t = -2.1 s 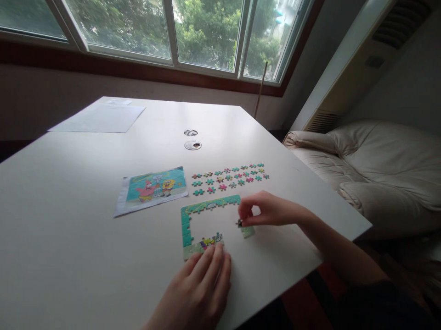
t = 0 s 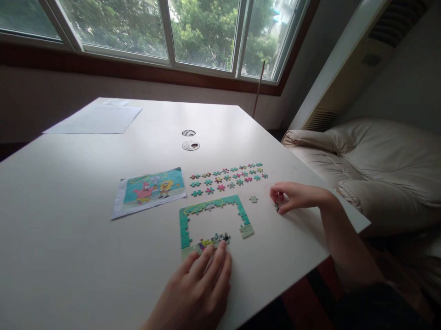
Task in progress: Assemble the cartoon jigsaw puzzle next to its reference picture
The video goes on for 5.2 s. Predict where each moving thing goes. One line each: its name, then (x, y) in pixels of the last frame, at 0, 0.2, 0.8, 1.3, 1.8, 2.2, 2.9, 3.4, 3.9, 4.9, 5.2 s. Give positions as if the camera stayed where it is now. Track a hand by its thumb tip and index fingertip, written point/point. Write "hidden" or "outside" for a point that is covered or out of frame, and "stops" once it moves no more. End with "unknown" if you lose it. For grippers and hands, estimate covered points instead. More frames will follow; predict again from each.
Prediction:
green edge puzzle piece with dark figure: (276, 205) (273, 206) (230, 234) (230, 236) stops
pale green edge puzzle piece: (254, 199) (254, 199) (254, 199) (254, 199) (254, 199) (254, 203) (239, 232) stops
left hand: (224, 278)/(232, 258) (226, 278)/(232, 259) (225, 279)/(232, 259) (225, 278)/(233, 259) (226, 280)/(233, 261) (225, 278)/(232, 259) (225, 279)/(233, 260) (236, 288)/(241, 262) (246, 283)/(245, 254) (190, 245)/(194, 216) (180, 249)/(185, 209)
right hand: (281, 212)/(277, 204) (275, 211)/(277, 206) (232, 239)/(229, 232) (230, 235)/(234, 233) (258, 203)/(256, 196) (255, 208)/(257, 204) (240, 236)/(240, 232) (246, 227)/(248, 225) (242, 234)/(244, 230) (252, 228)/(238, 202) (253, 237)/(236, 198)

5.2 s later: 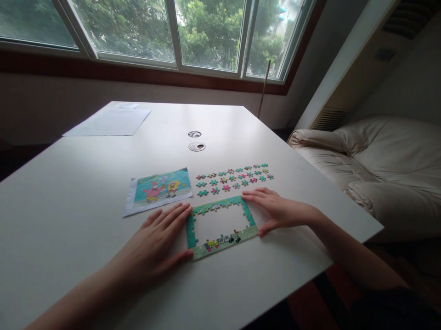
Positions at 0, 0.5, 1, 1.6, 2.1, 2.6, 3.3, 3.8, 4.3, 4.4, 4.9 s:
left hand: (187, 247)/(191, 209) (187, 251)/(189, 207) (186, 253)/(189, 208) (187, 254)/(189, 207) (187, 259)/(188, 207) (188, 259)/(189, 207) (185, 252)/(188, 207) (188, 254)/(191, 208) (189, 255)/(191, 209) (189, 255)/(191, 209) (181, 253)/(191, 225)
right hand: (258, 238)/(241, 198) (257, 233)/(241, 198) (249, 212)/(242, 199) (252, 227)/(240, 195) (258, 243)/(241, 195) (257, 243)/(241, 196) (255, 228)/(240, 196) (253, 234)/(238, 203) stops

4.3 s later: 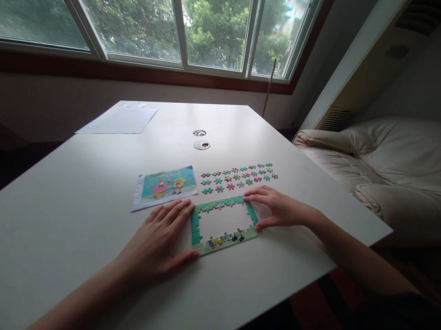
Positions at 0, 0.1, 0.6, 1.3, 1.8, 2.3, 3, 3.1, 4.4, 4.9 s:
left hand: (194, 250)/(196, 205) (194, 250)/(196, 205) (187, 248)/(196, 221) (190, 238)/(195, 215) (190, 239)/(194, 218) (190, 239)/(195, 221) (189, 238)/(197, 219) (189, 238)/(196, 218) (187, 237)/(193, 221) (186, 238)/(194, 221)
right hand: (257, 232)/(243, 202) (257, 232)/(243, 201) (259, 233)/(244, 201) (259, 233)/(244, 200) (258, 233)/(244, 200) (258, 233)/(244, 200) (259, 233)/(244, 200) (257, 224)/(245, 198) (207, 185)/(207, 180) (209, 188)/(209, 187)

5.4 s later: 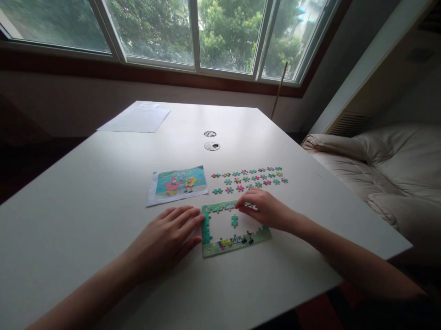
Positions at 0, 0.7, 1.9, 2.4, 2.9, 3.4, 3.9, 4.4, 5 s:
teal puzzle piece: (234, 221) (234, 221) (211, 213) (212, 216) stops
right hand: (239, 211)/(237, 212) (236, 229)/(237, 216) (212, 216)/(209, 211) (211, 221)/(212, 214) (211, 223)/(213, 215) (228, 219)/(225, 217) (230, 224)/(225, 223) (230, 223)/(225, 222) (227, 223)/(221, 218)

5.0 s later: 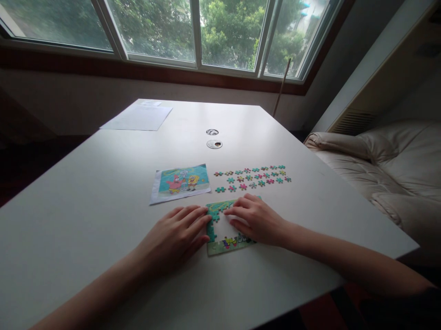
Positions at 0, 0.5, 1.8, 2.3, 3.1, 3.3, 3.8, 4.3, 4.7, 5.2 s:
left hand: (206, 234)/(212, 221) (206, 234)/(213, 220) (207, 233)/(216, 220) (207, 235)/(215, 220) (208, 233)/(221, 221) (209, 235)/(221, 220) (208, 235)/(219, 221) (205, 232)/(215, 219) (204, 231)/(215, 221) (205, 232)/(214, 223)
right hand: (231, 221)/(225, 217) (226, 224)/(220, 217) (226, 216)/(219, 211) (238, 221)/(229, 216) (239, 221)/(230, 216) (240, 221)/(229, 216) (246, 211)/(239, 202) (267, 227)/(254, 202) (270, 230)/(256, 202) (270, 231)/(256, 202)

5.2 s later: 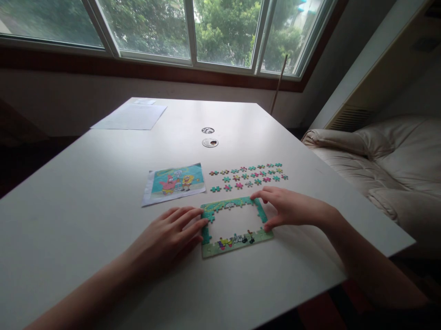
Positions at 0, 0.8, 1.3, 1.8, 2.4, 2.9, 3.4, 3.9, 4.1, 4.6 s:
pink and teal puzzle piece: (227, 187) (227, 187) (227, 187) (227, 187) (227, 187) (227, 188) (227, 192) (210, 225) stops
left hand: (198, 233)/(208, 224) (198, 238)/(206, 232) stops
right hand: (266, 231)/(251, 202) (266, 231)/(251, 201) (265, 225)/(253, 200) (284, 180)/(281, 177) (259, 181)/(256, 180) (230, 191)/(229, 187) (229, 198)/(229, 194) (213, 227)/(213, 223) (216, 228)/(217, 220) (216, 231)/(217, 223)

